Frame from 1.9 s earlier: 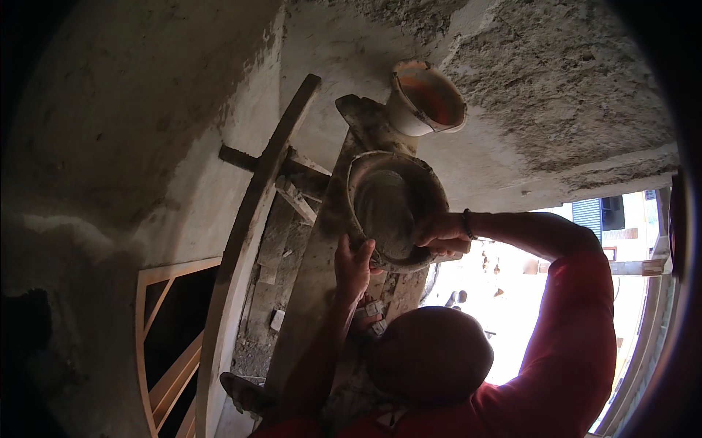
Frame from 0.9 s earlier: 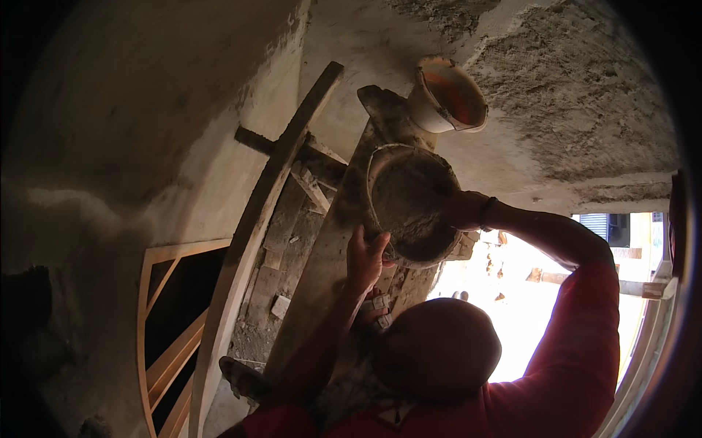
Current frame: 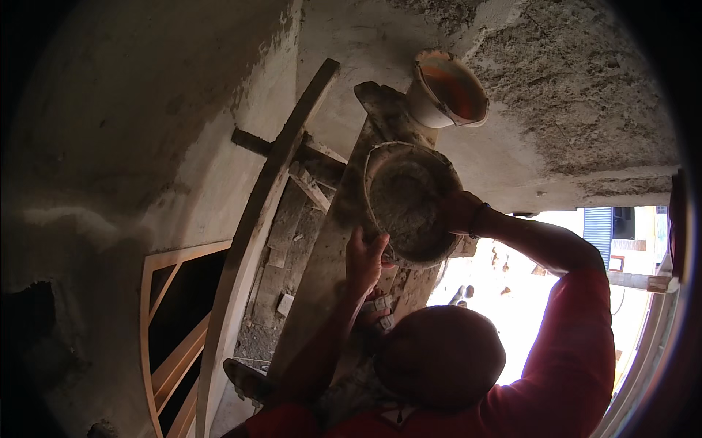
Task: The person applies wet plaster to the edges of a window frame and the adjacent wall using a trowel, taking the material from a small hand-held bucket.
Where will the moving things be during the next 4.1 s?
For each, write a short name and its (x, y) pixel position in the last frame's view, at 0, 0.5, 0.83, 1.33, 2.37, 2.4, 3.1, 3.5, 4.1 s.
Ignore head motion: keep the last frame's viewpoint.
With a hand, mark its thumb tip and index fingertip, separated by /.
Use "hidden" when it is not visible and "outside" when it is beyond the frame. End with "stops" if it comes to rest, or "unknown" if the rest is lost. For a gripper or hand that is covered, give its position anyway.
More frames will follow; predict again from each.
wooden-handled trowel: (441, 208) (422, 231) (441, 188) (446, 228) (443, 219) stops
white bucket with orange interior: (446, 93) (446, 93) (446, 93) (446, 93) (440, 90) (439, 91) (475, 103) (482, 122) (474, 125)
right hand: (445, 218)/(439, 209) (438, 244)/(434, 240) (465, 205)/(454, 197) (468, 239)/(449, 229) (461, 107)/(455, 108) (461, 107)/(454, 109) (507, 135)/(508, 123) (522, 153)/(521, 132) (518, 155)/(515, 132)

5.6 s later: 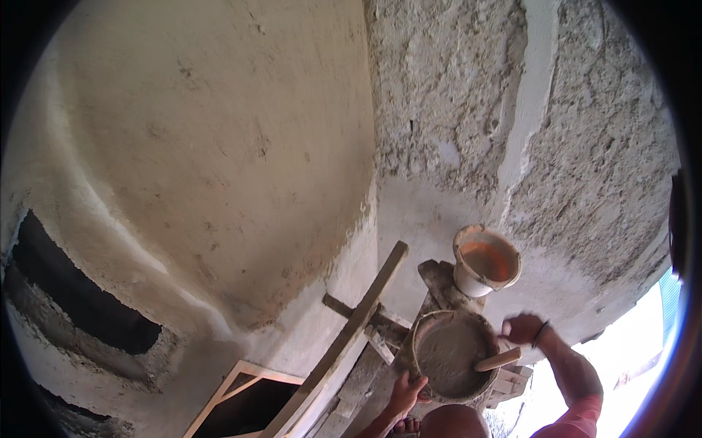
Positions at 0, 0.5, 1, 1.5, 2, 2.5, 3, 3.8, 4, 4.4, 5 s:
wooden-handled trowel: (483, 366) (480, 369) (480, 337) (477, 376) (487, 355) (496, 330) (472, 381) (489, 351) (474, 372) (483, 380) (472, 377)
left hand: (425, 377)/(420, 377) (432, 373)/(427, 373) (432, 370)/(426, 371) (434, 360)/(428, 361) (432, 353)/(426, 353) (432, 366)/(425, 362) (432, 377)/(427, 374) (430, 375)/(426, 373) (429, 375)/(425, 373) (428, 377)/(423, 373) (403, 348)/(375, 332)
right hand: (498, 337)/(508, 330) (491, 377)/(487, 372) (490, 357)/(490, 350) (481, 375)/(481, 380) (493, 367)/(492, 364) (500, 341)/(502, 336) (478, 390)/(483, 390) (502, 364)/(495, 358) (485, 380)/(484, 381) (488, 384)/(488, 388) (475, 385)/(482, 383)

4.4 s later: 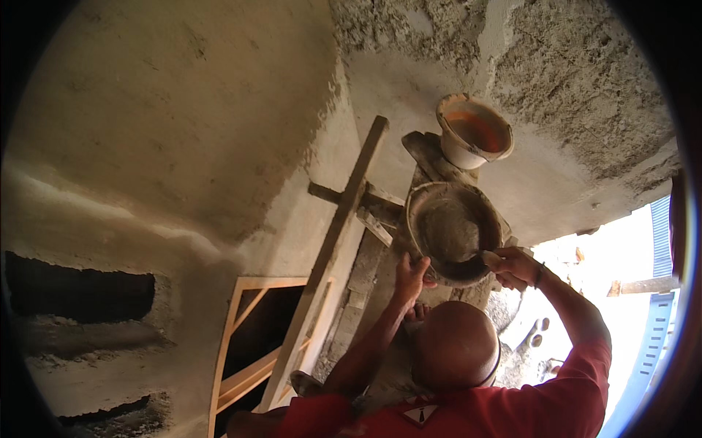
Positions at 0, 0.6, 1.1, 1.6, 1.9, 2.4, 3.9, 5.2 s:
wooden-handled trowel: (485, 260) (471, 255) (488, 243) (495, 223) (469, 254) (488, 237) (478, 242) (402, 18)
left hand: (426, 257)/(421, 252) (395, 227)/(361, 213) (217, 201)/(191, 165) (150, 301)/(122, 290) (168, 311)/(132, 301) (174, 294)/(144, 284) (198, 292)/(162, 269) (199, 304)/(162, 285)
right hand: (490, 264)/(491, 268) (477, 264)/(483, 262) (501, 261)/(496, 254) (510, 239)/(506, 237) (476, 261)/(482, 267) (506, 250)/(497, 239) (494, 256)/(480, 248) (418, 42)/(412, 25)

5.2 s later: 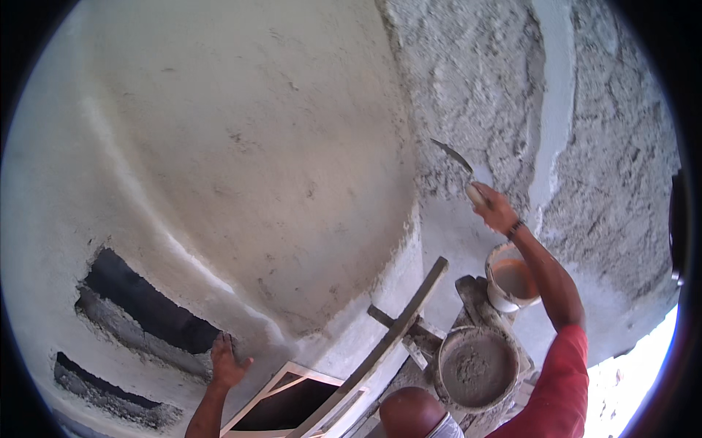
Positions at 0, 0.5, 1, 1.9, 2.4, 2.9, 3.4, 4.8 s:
wooden-handled trowel: (467, 180) (531, 366) (492, 386) (588, 223) (449, 166) (522, 349) (485, 380) (410, 121)
left hand: (251, 362)/(226, 336) (252, 344)/(229, 327) (247, 346)/(223, 329) (252, 349)/(229, 329) (252, 354)/(229, 335) (241, 347)/(222, 330) (243, 345)/(224, 328) (257, 347)/(234, 328)
right hand: (476, 204)/(475, 186) (538, 373)/(538, 374) (494, 391)/(493, 393) (576, 234)/(574, 225) (462, 186)/(460, 166) (527, 364)/(528, 357) (486, 389)/(490, 392) (462, 170)/(461, 153)

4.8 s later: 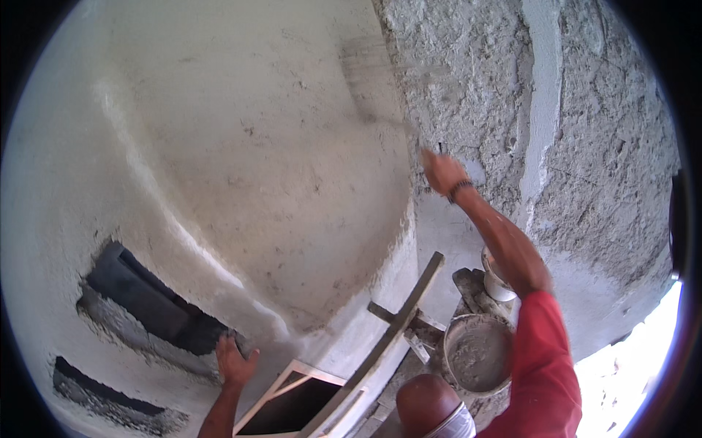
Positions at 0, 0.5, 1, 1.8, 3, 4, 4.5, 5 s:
wooden-handled trowel: (404, 126) (516, 336) (485, 366) (500, 348) (456, 170) (494, 371) (497, 362) (577, 236)
left hand: (257, 350)/(232, 331) (242, 346)/(220, 329) (242, 347)/(223, 330) (243, 348)/(222, 331) (252, 358)/(228, 338) (245, 346)/(225, 330) (251, 347)/(229, 328) (255, 349)/(232, 331)
right hand: (452, 170)/(451, 155) (523, 345)/(520, 339) (487, 373)/(491, 376) (510, 358)/(500, 354) (462, 197)/(463, 180) (497, 381)/(500, 382) (503, 373)/(497, 368) (558, 237)/(560, 230)

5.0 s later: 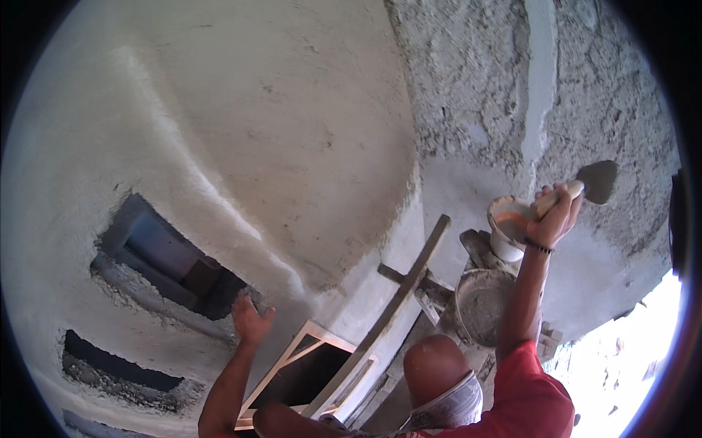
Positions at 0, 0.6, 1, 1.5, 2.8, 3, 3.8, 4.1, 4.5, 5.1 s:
wooden-handled trowel: (580, 187) (466, 203) (525, 298) (501, 327) (549, 226) (432, 255) (492, 330) (503, 334) (502, 334) (564, 304)
right hand: (562, 187)/(564, 182) (473, 237)/(472, 213) (531, 311)/(530, 309) (504, 336)/(503, 334) (485, 208)/(509, 201) (436, 271)/(437, 247) (494, 337)/(499, 342) (504, 337)/(504, 341) (509, 342)/(503, 343) (555, 306)/(553, 300)

